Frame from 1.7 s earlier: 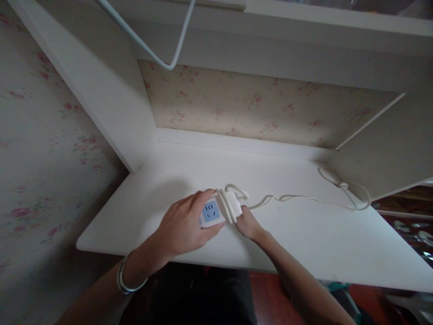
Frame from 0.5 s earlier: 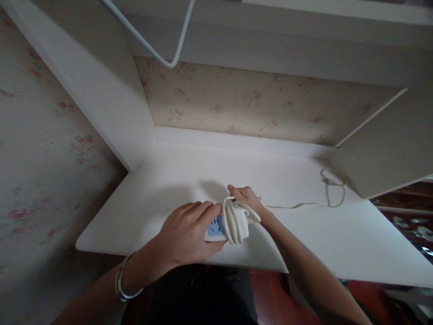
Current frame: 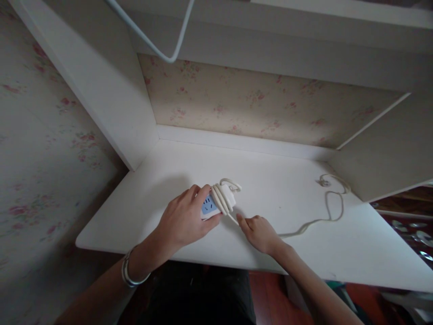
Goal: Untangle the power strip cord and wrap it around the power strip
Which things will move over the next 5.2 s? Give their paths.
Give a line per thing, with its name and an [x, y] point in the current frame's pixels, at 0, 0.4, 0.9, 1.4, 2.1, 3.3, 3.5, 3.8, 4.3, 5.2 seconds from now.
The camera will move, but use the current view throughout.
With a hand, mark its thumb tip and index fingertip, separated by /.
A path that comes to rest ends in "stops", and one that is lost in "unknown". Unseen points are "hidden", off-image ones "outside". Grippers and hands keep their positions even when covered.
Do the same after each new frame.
white and blue power strip with cord: [217, 202] [217, 199] [232, 238] [222, 213] [222, 211] [215, 197] [220, 204] [230, 230] [220, 203] [226, 211]
left hand: [215, 212]/[210, 194] [210, 210]/[211, 196] [229, 258]/[228, 228] [223, 229]/[216, 194] [219, 225]/[218, 203] [205, 207]/[207, 198] [208, 214]/[212, 204] [215, 239]/[221, 225] [208, 217]/[208, 201] [209, 222]/[211, 207]
right hand: [238, 217]/[244, 233] [240, 223]/[251, 233] [220, 192]/[234, 205] [222, 215]/[224, 230] [232, 213]/[243, 221] [230, 231]/[241, 240] [229, 224]/[242, 233] [225, 191]/[239, 204] [225, 212]/[227, 225] [223, 212]/[225, 226]

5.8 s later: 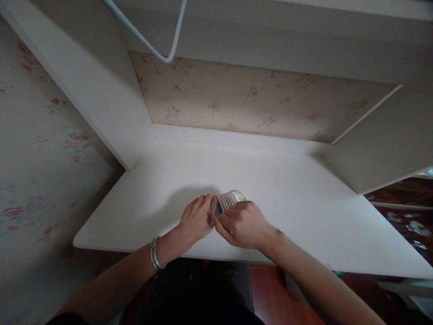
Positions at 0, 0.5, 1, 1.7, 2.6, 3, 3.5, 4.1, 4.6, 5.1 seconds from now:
white and blue power strip with cord: [225, 202] [238, 240] [228, 207] [227, 212] [250, 248] [253, 228] [237, 197] [266, 190] [280, 173] [284, 174]
left hand: [213, 214]/[216, 209] [220, 248]/[222, 232] [212, 220]/[212, 193] [217, 224]/[217, 211] [238, 262]/[236, 233] [250, 258]/[240, 214] [234, 212]/[228, 197] [225, 212]/[225, 199] [217, 204]/[220, 204] [217, 204]/[220, 206]
right hand: [218, 218]/[228, 224] [228, 182]/[234, 201] [227, 213]/[227, 227] [220, 233]/[219, 234] [240, 212]/[236, 201] [250, 206]/[238, 202] [236, 214]/[229, 205] [265, 187]/[259, 189] [279, 172]/[276, 174] [285, 170]/[290, 172]

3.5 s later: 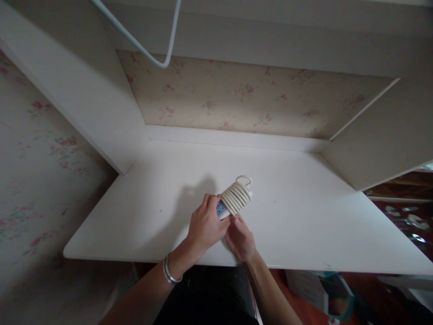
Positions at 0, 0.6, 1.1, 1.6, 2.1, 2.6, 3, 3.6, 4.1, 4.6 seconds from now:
white and blue power strip with cord: [232, 200] [262, 190] [278, 172] [282, 173] [279, 167] [279, 167] [279, 168] [279, 166] [278, 166] [274, 162]
left hand: [230, 215]/[223, 200] [221, 215]/[221, 201] [213, 207]/[217, 206] [213, 207]/[216, 208] [213, 208]/[216, 209] stops
right hand: [231, 218]/[224, 208] [261, 187]/[256, 189] [276, 170]/[273, 173] [282, 168]/[287, 170] [277, 174]/[286, 165] [278, 176]/[286, 167] [278, 175]/[288, 169] [275, 174]/[289, 169] [274, 174]/[287, 168] [262, 173]/[271, 163]

